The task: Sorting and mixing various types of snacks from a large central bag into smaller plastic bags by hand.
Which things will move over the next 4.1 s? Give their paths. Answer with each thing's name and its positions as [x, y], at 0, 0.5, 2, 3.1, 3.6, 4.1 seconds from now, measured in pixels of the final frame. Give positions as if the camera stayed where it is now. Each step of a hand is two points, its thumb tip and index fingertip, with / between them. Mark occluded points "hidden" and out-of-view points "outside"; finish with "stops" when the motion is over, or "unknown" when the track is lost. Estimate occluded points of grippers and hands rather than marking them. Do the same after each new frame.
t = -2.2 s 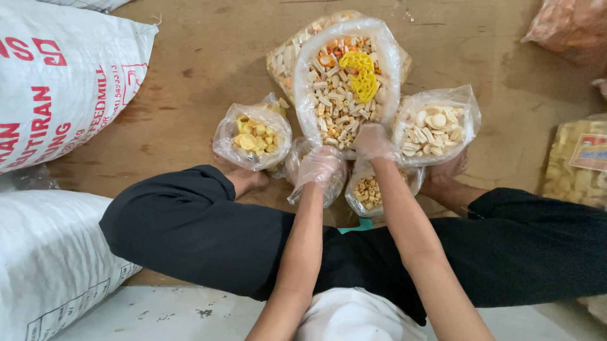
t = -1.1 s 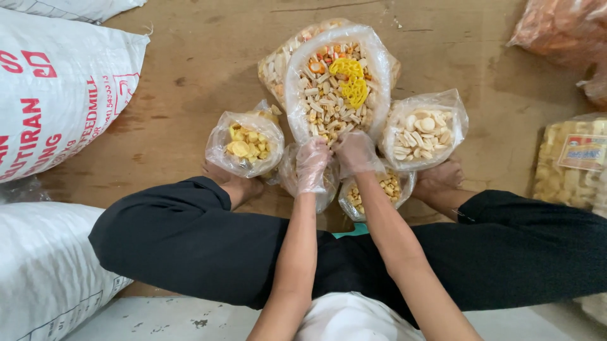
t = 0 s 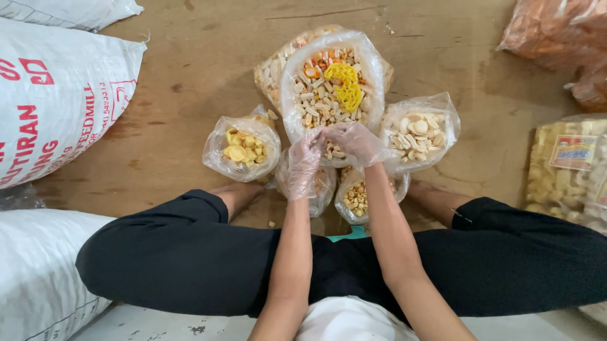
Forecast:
left hand: [325, 140]/[322, 131] [319, 134]/[317, 135] [310, 133]/[307, 130] [385, 186]/[388, 171] [355, 168]/[353, 154] [317, 162]/[317, 162]
right hand: [339, 142]/[329, 139] [339, 141]/[330, 137] [331, 135]/[329, 127] [387, 180]/[392, 182] [367, 149]/[355, 150] [316, 132]/[316, 125]

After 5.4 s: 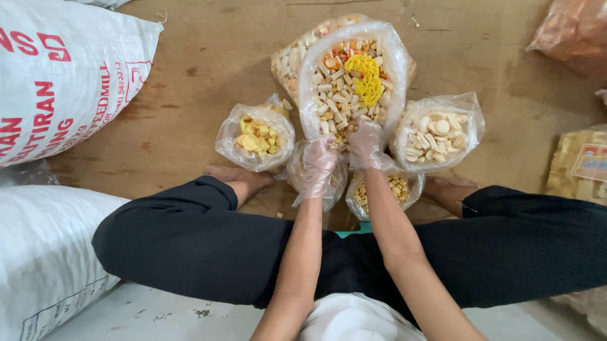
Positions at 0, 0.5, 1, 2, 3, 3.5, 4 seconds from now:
left hand: [336, 148]/[335, 140] [329, 141]/[329, 134] [336, 131]/[329, 123] [327, 133]/[319, 124] stops
right hand: [346, 132]/[350, 126] [341, 134]/[346, 127] [336, 133]/[335, 133] [345, 136]/[372, 122] [355, 129]/[358, 125] [358, 117]/[358, 112] [357, 114]/[358, 124]

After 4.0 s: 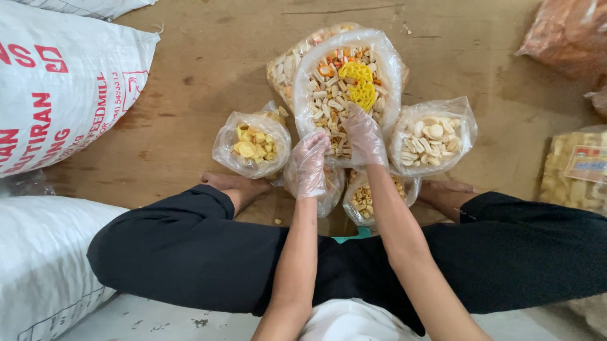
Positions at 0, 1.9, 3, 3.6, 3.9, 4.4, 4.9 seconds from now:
left hand: [327, 141]/[320, 133] [311, 121]/[325, 125] [314, 125]/[327, 133] [336, 133]/[333, 134] [342, 138]/[336, 133] [341, 137]/[338, 130] [339, 139]/[335, 136]
right hand: [358, 121]/[359, 131] [417, 181]/[404, 162] [358, 145]/[362, 151] [342, 146]/[343, 151] [342, 141]/[335, 139] [338, 143]/[331, 136] [333, 138]/[333, 137]

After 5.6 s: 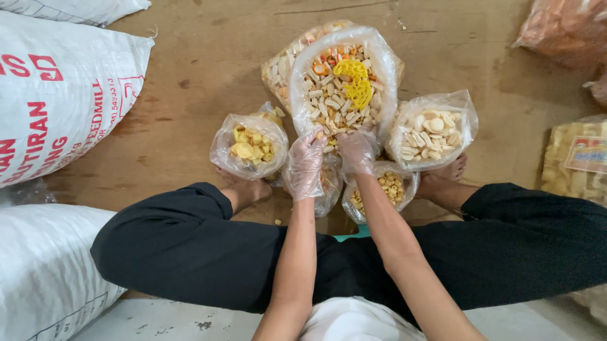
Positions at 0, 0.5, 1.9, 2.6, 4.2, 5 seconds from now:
left hand: [328, 135]/[323, 126] [327, 139]/[323, 128] [347, 137]/[344, 124] [382, 179]/[386, 163] [295, 41]/[313, 34] [347, 49]/[332, 52]
right hand: [340, 137]/[343, 146] [341, 127]/[361, 138] [348, 135]/[358, 126] [386, 179]/[391, 177] [352, 44]/[363, 65] [335, 63]/[350, 57]

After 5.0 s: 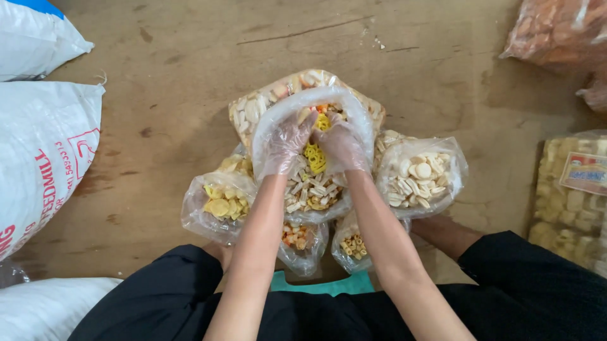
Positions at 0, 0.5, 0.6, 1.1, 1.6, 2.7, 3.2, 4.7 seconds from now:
handful of mixed snacks with yellow lattice cracker: [322, 121] [324, 161] [322, 170] [311, 232] [311, 232] [311, 232] [311, 232] hidden
left hand: [322, 114]/[307, 112] [305, 148]/[305, 131] [298, 154]/[305, 142] [305, 176]/[310, 180] [308, 203]/[304, 202] [316, 201]/[314, 200] [293, 245]/[296, 245] [298, 206]/[263, 190]
right hand: [312, 127]/[327, 114] [328, 142]/[328, 135] [328, 148]/[328, 141] [354, 171]/[345, 166] [327, 204]/[329, 184] [336, 204]/[338, 193] [307, 271]/[305, 263] [340, 191]/[338, 182]

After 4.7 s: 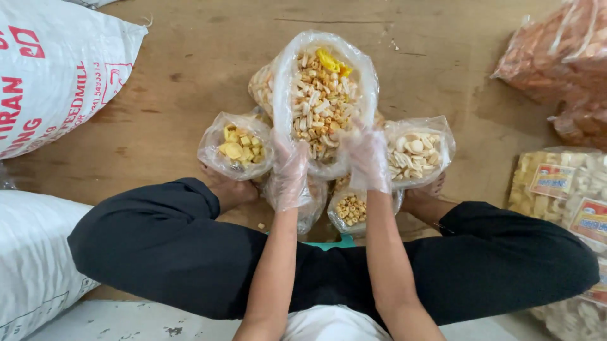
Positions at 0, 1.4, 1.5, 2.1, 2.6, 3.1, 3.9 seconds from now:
large clear plastic bag of mixed snacks: [321, 101] [335, 102] [326, 99] [352, 87] [330, 98] [340, 107] [329, 98]
left hand: [314, 134]/[282, 122] [320, 76]/[265, 41] [291, 85]/[230, 84] [306, 95]/[277, 70] [304, 113]/[281, 92] [284, 120]/[273, 101] [333, 154]/[327, 147]
right hand: [349, 140]/[349, 131] [331, 162]/[348, 171] [339, 154]/[370, 149] [427, 55]/[420, 57] [385, 113]/[387, 103] [401, 99]/[405, 91] [338, 132]/[333, 103]

